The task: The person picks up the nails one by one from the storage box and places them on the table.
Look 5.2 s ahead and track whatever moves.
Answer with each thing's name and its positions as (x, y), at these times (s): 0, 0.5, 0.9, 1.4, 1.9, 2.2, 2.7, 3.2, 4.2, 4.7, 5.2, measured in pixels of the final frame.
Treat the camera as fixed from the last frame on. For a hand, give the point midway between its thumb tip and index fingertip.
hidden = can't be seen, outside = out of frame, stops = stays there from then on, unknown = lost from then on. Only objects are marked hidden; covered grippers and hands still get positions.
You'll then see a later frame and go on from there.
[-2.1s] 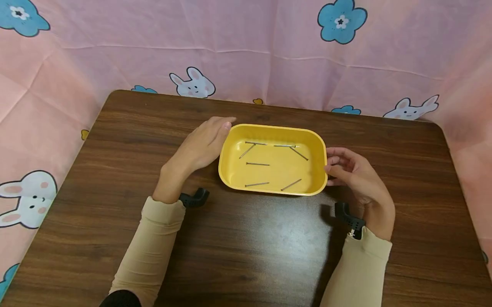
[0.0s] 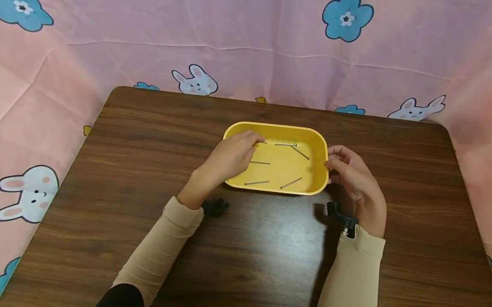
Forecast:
left hand: (252, 146) (249, 150) (249, 152) (248, 152) (243, 150) (241, 154) (241, 154) (239, 150) (244, 149) stops

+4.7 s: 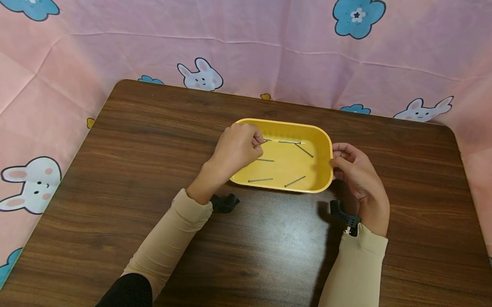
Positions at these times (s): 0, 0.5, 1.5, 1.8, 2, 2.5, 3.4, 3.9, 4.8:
thin metal nail: (261, 143) (260, 144) (252, 135) (253, 135) (252, 136) (246, 133) (233, 132) (227, 130) (219, 130)
left hand: (250, 145) (251, 147) (245, 137) (246, 137) (246, 137) (239, 133) (227, 129) (220, 128) (211, 127)

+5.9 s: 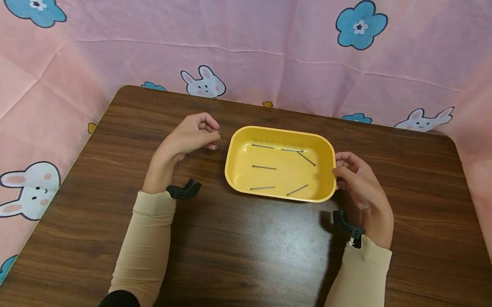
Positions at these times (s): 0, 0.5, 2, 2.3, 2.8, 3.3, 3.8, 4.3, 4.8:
left hand: (210, 134) (210, 134) (213, 140) (211, 141) (211, 143) (210, 145) (210, 145) (211, 146) (214, 143)

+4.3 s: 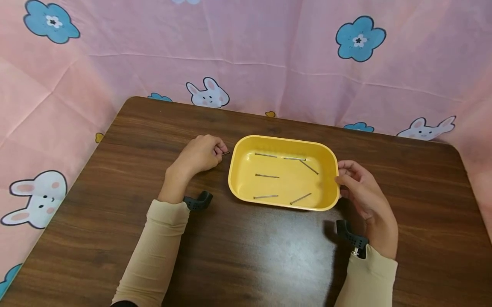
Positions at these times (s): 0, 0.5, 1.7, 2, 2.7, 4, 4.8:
left hand: (214, 154) (218, 151) (238, 135) (243, 139) (255, 149) (264, 184) (262, 194)

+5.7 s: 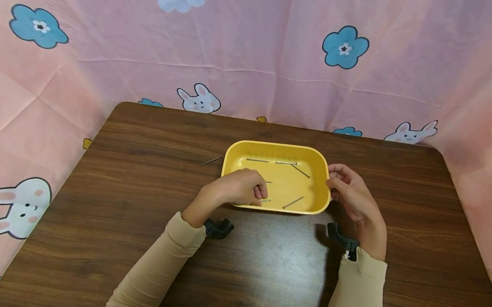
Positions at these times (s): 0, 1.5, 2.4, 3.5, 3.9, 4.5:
thin metal nail: (264, 200) (265, 196) (265, 195) (260, 183) (258, 182) (255, 177)
left hand: (254, 203) (251, 198) (251, 195) (247, 185) (246, 184) (244, 178)

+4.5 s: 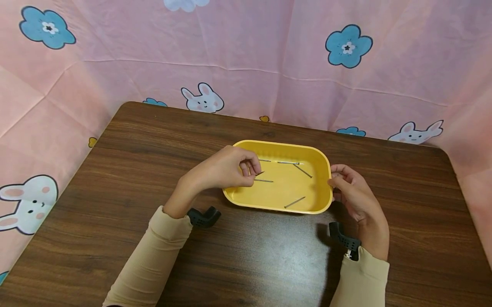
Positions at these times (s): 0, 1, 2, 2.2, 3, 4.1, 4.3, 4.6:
thin metal nail: (258, 175) (252, 165) (240, 157) (239, 156) (231, 152) (216, 152) (215, 152) (213, 155)
left hand: (246, 177) (242, 167) (230, 159) (229, 158) (222, 155) (209, 153) stops

